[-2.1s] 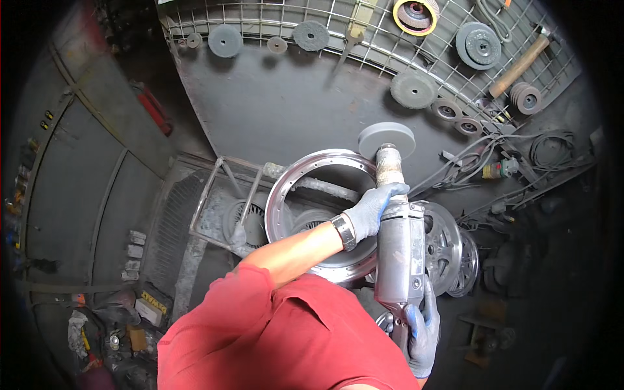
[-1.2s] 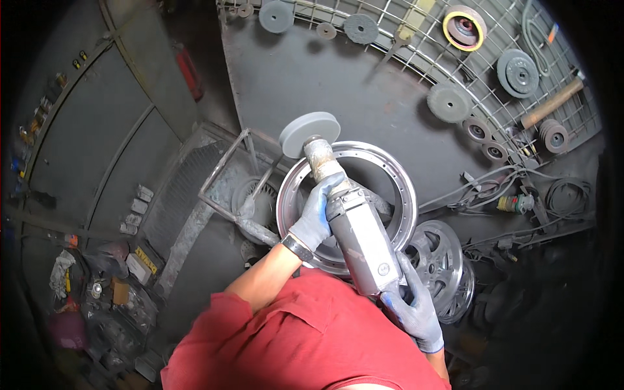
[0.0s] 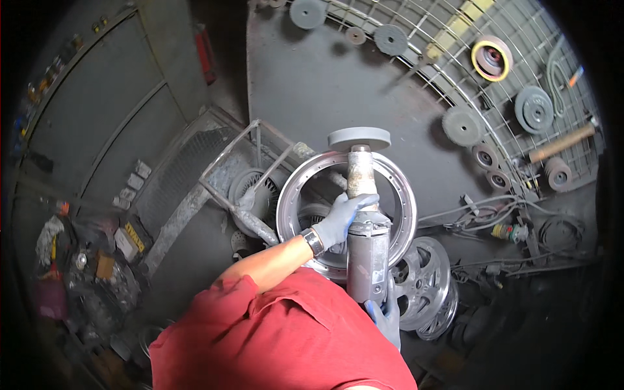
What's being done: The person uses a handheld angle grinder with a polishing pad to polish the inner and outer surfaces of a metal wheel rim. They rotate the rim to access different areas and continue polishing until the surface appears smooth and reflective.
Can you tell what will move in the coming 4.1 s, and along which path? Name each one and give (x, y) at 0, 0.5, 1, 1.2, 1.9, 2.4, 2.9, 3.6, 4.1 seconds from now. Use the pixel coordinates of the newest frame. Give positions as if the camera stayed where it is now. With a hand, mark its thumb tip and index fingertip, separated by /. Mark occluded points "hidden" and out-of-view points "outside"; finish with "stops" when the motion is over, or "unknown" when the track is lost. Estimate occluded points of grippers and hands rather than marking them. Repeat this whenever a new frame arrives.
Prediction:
silver angle grinder with polishing pad: (367, 234) (346, 232) (380, 257) (380, 262) (354, 229) (396, 236) (357, 223) (388, 282) (380, 275)
left hand: (374, 197)/(374, 196) (339, 199)/(344, 200) (402, 231)/(401, 219) (403, 238)/(402, 226) (357, 196)/(354, 195) (413, 198)/(411, 203) (352, 176)/(359, 182) (418, 258)/(415, 261) (412, 257)/(410, 261)
right hand: (369, 305)/(385, 275) (367, 297)/(381, 267) (362, 306)/(378, 286) (358, 308)/(372, 291) (366, 296)/(378, 270) (390, 311)/(404, 285) (380, 300)/(397, 265) (357, 337)/(366, 322) (341, 327)/(360, 316)

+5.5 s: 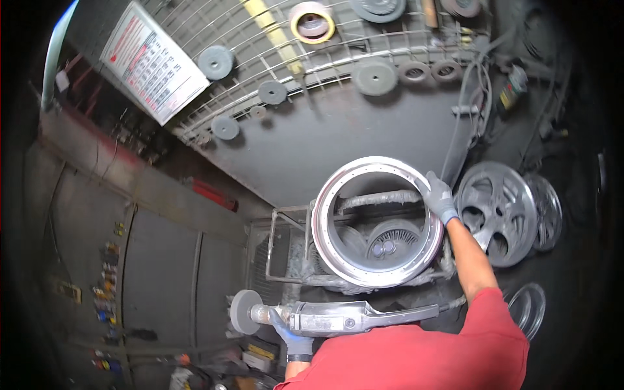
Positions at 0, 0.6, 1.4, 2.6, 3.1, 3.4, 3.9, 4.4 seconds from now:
silver angle grinder with polishing pad: (327, 318) (315, 303) (452, 260) (363, 229) (426, 234) (412, 226) (371, 236) (380, 231)
left hand: (267, 312)/(285, 304) (279, 262)/(293, 265) (467, 222)/(463, 222) (346, 202)/(357, 201) (440, 197)/(442, 198) (419, 187)/(424, 189) (353, 208)/(363, 206) (365, 207)/(368, 202)
right hand: (418, 179)/(428, 182) (349, 337)/(357, 317) (452, 322)/(444, 311) (389, 294)/(406, 252) (423, 302)/(431, 282) (408, 295)/(424, 271) (399, 298)/(416, 256) (407, 295)/(421, 256)

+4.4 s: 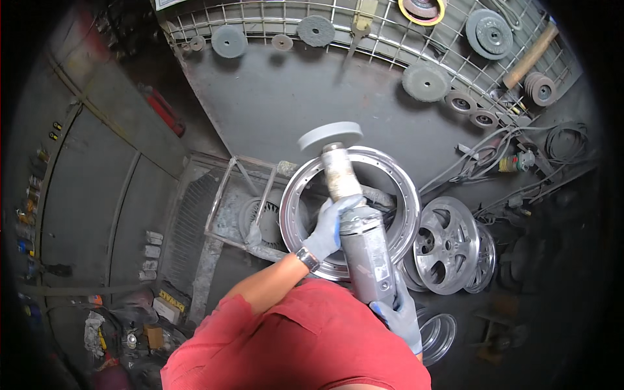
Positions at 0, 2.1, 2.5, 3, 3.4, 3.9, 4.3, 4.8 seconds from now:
silver angle grinder with polishing pad: (362, 230) (396, 266) (396, 241) (391, 224) (349, 225) (363, 221) (362, 227) (406, 258)
left hand: (354, 199)/(356, 194) (418, 239)/(419, 228) (413, 202)/(412, 201) (397, 178)/(399, 185) (333, 188)/(347, 191) (349, 184)/(361, 186) (348, 188)/(359, 190) (424, 224)/(423, 226)
right hand: (374, 305)/(391, 269) (374, 311)/(388, 293) (390, 308)/(402, 282) (393, 305)/(413, 270) (378, 306)/(401, 260) (387, 300)/(404, 258) (383, 304)/(403, 264) (387, 321)/(401, 299)

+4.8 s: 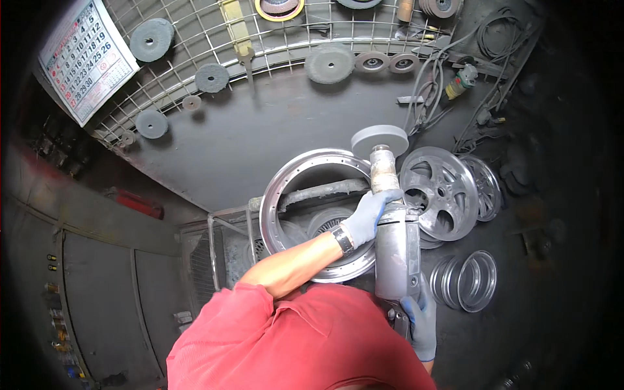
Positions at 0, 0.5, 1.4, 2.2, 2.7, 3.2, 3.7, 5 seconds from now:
silver angle grinder with polishing pad: (396, 232) (364, 211) (377, 212) (376, 227) (341, 250) (385, 239) (363, 234) (345, 236)
left hand: (398, 192)/(399, 194) (351, 174)/(361, 176) (361, 172)/(369, 174) (372, 188)/(376, 190) (321, 223)/(326, 219) (390, 202)/(386, 189) (358, 200)/(349, 188) (328, 214)/(327, 208)
right hand: (403, 298)/(410, 270) (390, 286)/(401, 242) (402, 285)/(409, 247) (390, 300)/(404, 264) (381, 302)/(390, 261) (395, 280)/(395, 262) (378, 273)/(381, 250) (378, 274)/(383, 247)

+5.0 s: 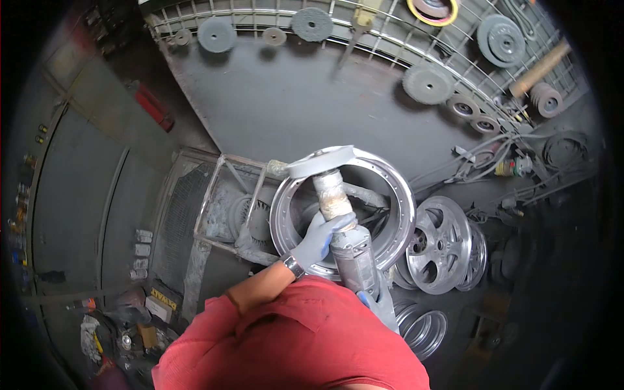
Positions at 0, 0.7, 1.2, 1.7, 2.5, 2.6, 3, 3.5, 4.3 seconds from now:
silver angle grinder with polishing pad: (350, 244) (383, 269) (351, 243) (320, 279) (273, 305) (280, 302) (373, 288) (406, 291) (394, 235)
left hand: (349, 217)/(349, 210) (409, 237)/(407, 224) (348, 210)/(348, 205) (265, 250)/(295, 241) (231, 260)/(254, 255) (250, 255)/(270, 252) (395, 254)/(392, 250) (429, 265)/(424, 264) (400, 195)/(404, 199)
right hand: (361, 293)/(375, 270) (370, 309)/(375, 297) (365, 294)/(376, 268) (377, 300)/(369, 271) (350, 278)/(356, 277) (318, 313)/(318, 303) (348, 348)/(362, 323) (389, 348)/(384, 333) (381, 317)/(405, 282)

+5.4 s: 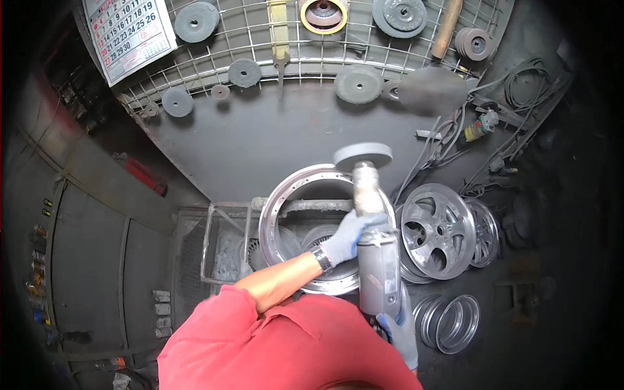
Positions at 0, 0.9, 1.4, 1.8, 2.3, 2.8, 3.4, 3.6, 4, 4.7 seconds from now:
silver angle grinder with polishing pad: (376, 249) (341, 242) (335, 245) (334, 250) (367, 249) (343, 247) (361, 240) (352, 239) (327, 245) (377, 252)
left hand: (383, 218)/(382, 211) (329, 211)/(333, 209) (320, 216)/(325, 215) (319, 221)/(323, 219) (373, 215)/(370, 206) (337, 217)/(336, 213) (360, 196)/(359, 197) (348, 197)/(349, 199) (303, 215)/(315, 214) (387, 207)/(387, 209)
right hand: (380, 317)/(399, 281) (370, 306)/(381, 266) (374, 294)/(380, 260) (373, 296)/(377, 264) (379, 296)/(385, 273) (371, 289)/(376, 266) (383, 286)/(386, 266) (376, 286)/(380, 262) (373, 285)/(382, 258) (393, 297)/(393, 279)

